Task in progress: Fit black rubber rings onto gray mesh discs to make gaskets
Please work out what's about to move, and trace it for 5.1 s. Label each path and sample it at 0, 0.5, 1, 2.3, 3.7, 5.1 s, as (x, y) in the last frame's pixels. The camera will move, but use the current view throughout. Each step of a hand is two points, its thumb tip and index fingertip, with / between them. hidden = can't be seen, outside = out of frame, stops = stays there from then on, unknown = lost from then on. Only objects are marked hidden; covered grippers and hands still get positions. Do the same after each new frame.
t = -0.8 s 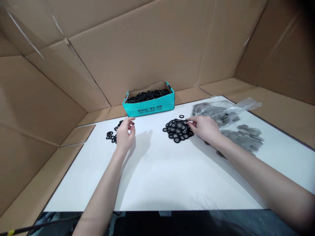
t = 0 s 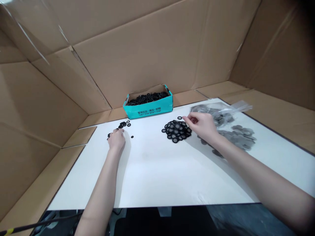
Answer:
black rubber ring: hidden (123, 131) (124, 131) (160, 140) (163, 142) (162, 144)
left hand: (121, 135)/(123, 131) (121, 135)/(125, 129) (124, 133)/(127, 129) (162, 143)/(161, 134) (163, 140)/(162, 135) (162, 143)/(161, 143)
right hand: (183, 117)/(189, 125) (211, 124)/(208, 126) (208, 124)/(210, 127) (162, 136)/(162, 137) (166, 141)/(166, 144) (166, 143)/(170, 146)

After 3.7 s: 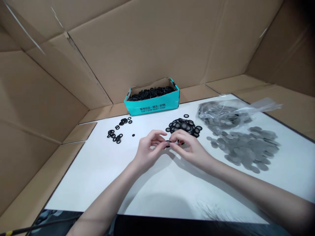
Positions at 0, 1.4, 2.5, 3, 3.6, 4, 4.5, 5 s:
left hand: (168, 142)/(166, 136) (167, 145)/(165, 145) (166, 143)/(165, 140) (169, 144)/(166, 140) (167, 145)/(168, 143) (166, 147)/(169, 145) (169, 145)/(170, 143) (167, 147)/(172, 145)

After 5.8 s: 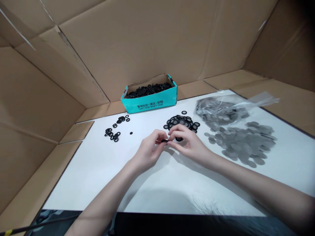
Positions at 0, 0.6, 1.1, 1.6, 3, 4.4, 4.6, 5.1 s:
left hand: (165, 142)/(166, 140) (165, 144)/(167, 142) (164, 144)/(167, 142) (164, 144)/(167, 143) (173, 146)/(171, 139) (173, 147)/(169, 135) (173, 147)/(168, 137) (172, 147)/(172, 136)

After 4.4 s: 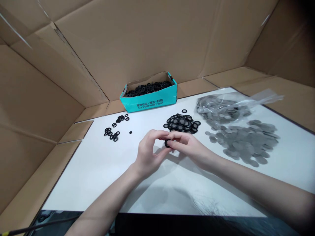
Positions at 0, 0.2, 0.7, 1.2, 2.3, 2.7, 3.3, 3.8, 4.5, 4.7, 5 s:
black rubber ring: (168, 144) (168, 144) (168, 141) (168, 143) (168, 140) (168, 141) (169, 143) (176, 136) (185, 118) hidden hidden
gray mesh disc: (168, 144) (168, 144) (169, 141) (168, 143) (168, 140) (168, 141) (169, 143) (176, 136) (185, 118) hidden hidden
left hand: (173, 147)/(169, 135) (174, 147)/(168, 137) (172, 146)/(172, 136) (171, 146)/(172, 137) (164, 141)/(166, 138) (170, 146)/(170, 137) (171, 146)/(176, 137) (173, 151)/(177, 139) (119, 129)/(122, 126) (118, 133)/(122, 130) (116, 132)/(121, 129)
right hand: (165, 143)/(167, 145) (166, 143)/(168, 147) (165, 140)/(167, 143) (165, 142)/(167, 145) (171, 141)/(170, 142) (168, 140)/(169, 142) (165, 141)/(167, 143) (169, 138)/(171, 139) (187, 117)/(185, 117) (187, 116)/(184, 115) (191, 113)/(186, 114)

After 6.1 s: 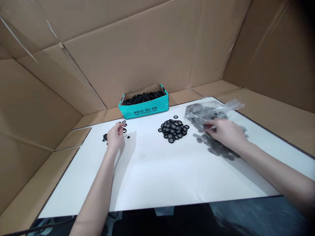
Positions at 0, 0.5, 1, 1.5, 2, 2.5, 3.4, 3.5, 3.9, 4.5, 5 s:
black rubber ring: (124, 130) (129, 129) (150, 136) (162, 141) (162, 142) (163, 143) (160, 142) (160, 143) (160, 142) (161, 144) (161, 145)
gray mesh disc: hidden (210, 121) (171, 131) (163, 140) (162, 139) (162, 140) (160, 141) (160, 143) stops
left hand: (122, 129)/(125, 126) (126, 128)/(129, 125) (148, 134)/(148, 131) (162, 142)/(159, 135) (163, 143)/(161, 138) (163, 143)/(161, 137) (161, 143)/(160, 137) (160, 143)/(160, 138) (160, 141)/(159, 138) (159, 144)/(161, 142) (158, 146)/(162, 146)
right hand: (208, 129)/(205, 128) (214, 123)/(209, 122) (171, 129)/(172, 128) (165, 138)/(162, 140) (164, 139)/(162, 141) (165, 139)/(162, 140) (163, 143)/(163, 146) stops

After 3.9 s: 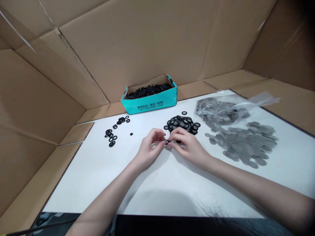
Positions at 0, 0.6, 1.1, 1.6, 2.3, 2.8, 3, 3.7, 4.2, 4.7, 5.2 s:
left hand: (166, 141)/(165, 138) (164, 144)/(167, 142) (163, 146)/(168, 146) (165, 144)/(167, 141) (165, 145)/(167, 144) stops

